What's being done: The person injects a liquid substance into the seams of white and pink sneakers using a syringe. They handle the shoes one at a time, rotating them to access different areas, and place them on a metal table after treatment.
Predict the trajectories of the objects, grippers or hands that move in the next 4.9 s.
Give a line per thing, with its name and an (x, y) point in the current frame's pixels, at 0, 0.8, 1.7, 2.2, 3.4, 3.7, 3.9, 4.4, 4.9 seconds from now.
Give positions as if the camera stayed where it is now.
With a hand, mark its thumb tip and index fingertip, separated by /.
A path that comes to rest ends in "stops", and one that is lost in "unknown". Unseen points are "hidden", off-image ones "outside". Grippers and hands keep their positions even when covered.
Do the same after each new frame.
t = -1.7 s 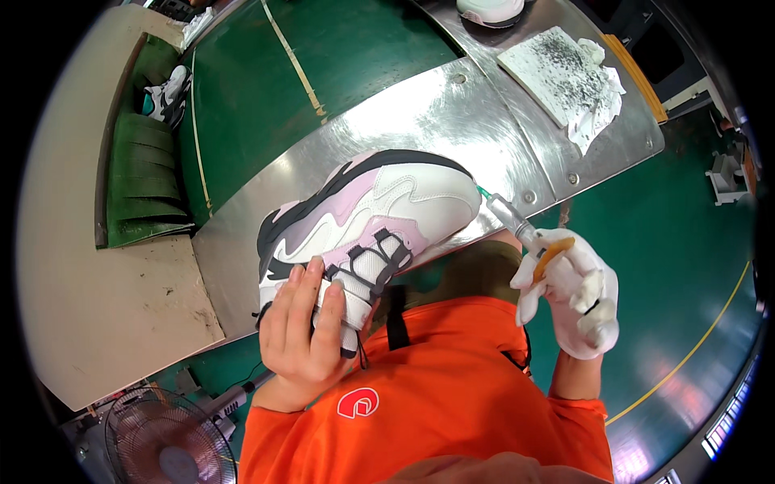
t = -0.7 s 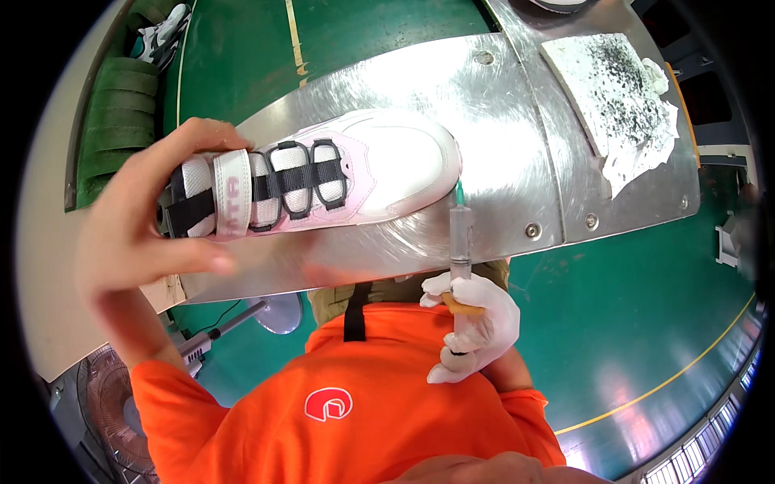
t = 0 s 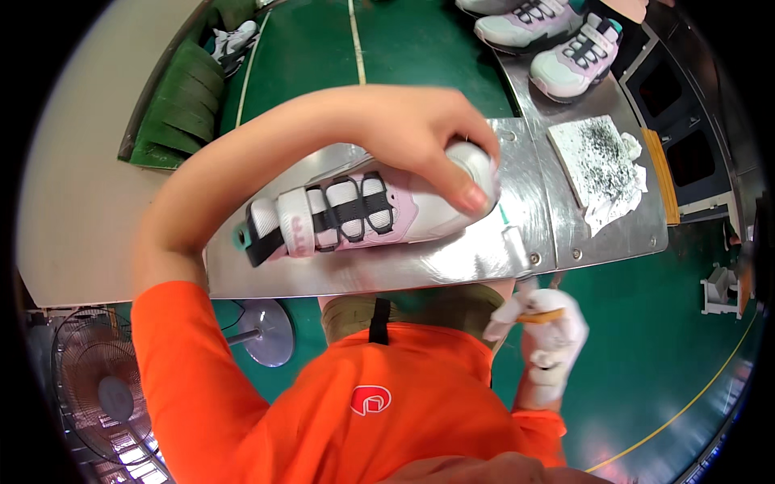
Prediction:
white and pink sneaker: (363, 208) (273, 201) (274, 194) (345, 170) (324, 243) (318, 240) stops
clear syringe with green tip: (523, 272) (269, 140) (283, 43) (620, 85) (452, 143) (404, 130) (395, 129) (389, 135) (479, 105)
left hand: (474, 211)/(478, 170) (199, 165)/(220, 129) (215, 146)/(223, 106) (252, 150)/(249, 145) (266, 270)/(297, 264) (269, 269)/(300, 261) (268, 265)/(302, 255) (269, 260)/(302, 248) (271, 269)/(303, 255)
right hand: (533, 352)/(524, 293) (305, 167)/(298, 135) (357, 87)/(307, 30) (528, 182)/(613, 81) (465, 232)/(419, 193) (435, 211)/(383, 191) (427, 203)/(377, 191) (420, 200)/(386, 197) (492, 198)/(448, 164)

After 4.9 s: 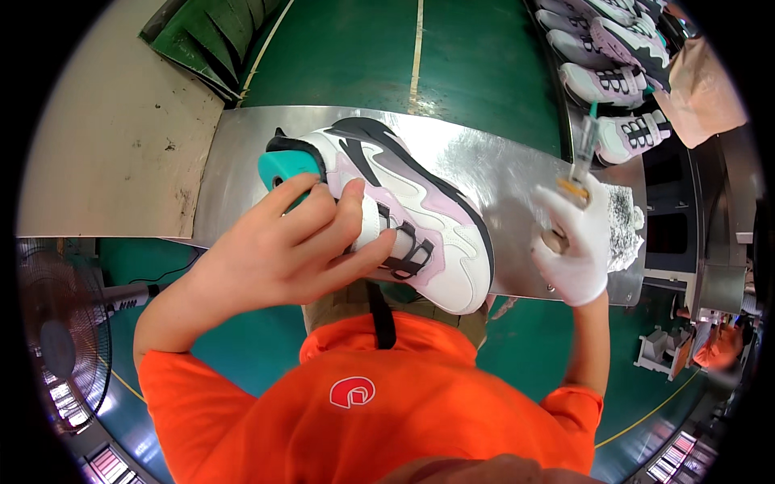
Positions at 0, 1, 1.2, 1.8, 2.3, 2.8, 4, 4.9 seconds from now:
white and pink sneaker: (387, 212) (410, 144) (463, 56) outside stops
white and pink sneaker: (631, 136) (631, 136) (631, 136) (631, 136) (624, 136) (466, 174) (381, 192) (389, 217)
clear syringe with green tip: (582, 157) (598, 220) (592, 250) (593, 255) (594, 251) (602, 243) (529, 232) (539, 258)
left hand: (324, 234)/(383, 231) (357, 118)/(410, 94) (430, 26)/(476, 5) (545, 42)/(550, 29) (640, 120)/(647, 127) (404, 168)/(464, 155) (328, 251)/(349, 247) (347, 281)/(365, 272)
right hand: (555, 231)/(542, 193) (553, 244)/(603, 210) (547, 258)/(596, 239) (555, 262)/(592, 257) (553, 244)/(593, 242) (568, 259)/(593, 242) (633, 314)/(552, 240) (606, 343)/(552, 266)

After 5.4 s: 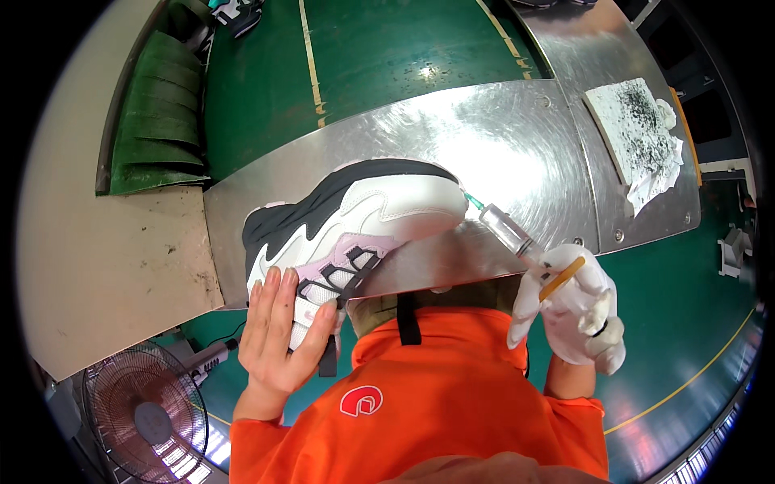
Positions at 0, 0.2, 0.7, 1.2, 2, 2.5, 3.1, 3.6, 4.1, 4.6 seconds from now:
white and pink sneaker: (345, 236) (346, 229) (347, 187) (343, 162) (324, 176) (237, 232) (240, 199) (254, 192) (255, 199) (162, 314)
clear syringe with green tip: (523, 246) (512, 243) (484, 225) (468, 217) (473, 216) (322, 118) (240, 124) (280, 127) (320, 129) hidden
left hand: (325, 310)/(330, 301) (312, 307)/(320, 287) (281, 264)/(280, 206) (277, 228)/(281, 152) (431, 155)/(425, 135) (170, 136)/(218, 43) (171, 152)/(189, 121) (189, 152)/(213, 133) (192, 150)/(214, 132) (258, 193)/(261, 43)
right hand: (598, 356)/(534, 261) (549, 384)/(546, 322) (487, 354)/(484, 274) (462, 324)/(463, 237) (481, 339)/(473, 233) (570, 454)/(377, 110) (264, 167)/(278, 107) (280, 179)/(320, 114) (394, 198)/(352, 110) unknown

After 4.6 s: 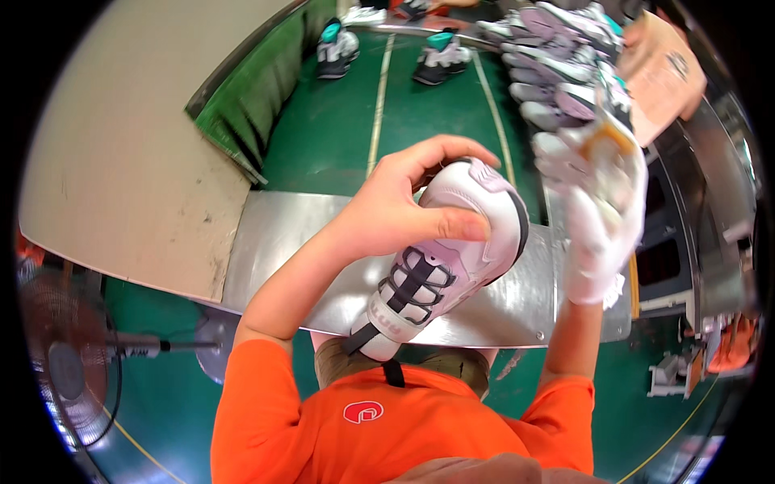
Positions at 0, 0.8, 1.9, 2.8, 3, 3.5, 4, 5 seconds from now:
white and pink sneaker: (438, 257) (547, 291) (517, 70) (528, 107) (528, 107) (528, 107) hidden hidden
white and pink sneaker: (574, 148) (574, 148) (574, 148) (412, 255) (447, 263) (409, 287) (392, 294) (394, 301)
clear syringe with green tip: (605, 127) (603, 276) (570, 318) (569, 290) (577, 288) (586, 299) (541, 313) (515, 317)
left hand: (485, 232)/(483, 158) (580, 276)/(584, 225) (502, 78)/(500, 108) (422, 327)/(393, 303) (459, 373)/(472, 339) (370, 313)/(382, 307) (357, 335)/(363, 329) (357, 337)/(363, 329)
right hand: (571, 176)/(598, 122) (560, 283)/(599, 269) (525, 328)/(565, 312) (542, 291)/(569, 279) (550, 301)/(574, 283) (567, 321)/(583, 294) (609, 358)/(556, 309) (607, 366)/(540, 316)

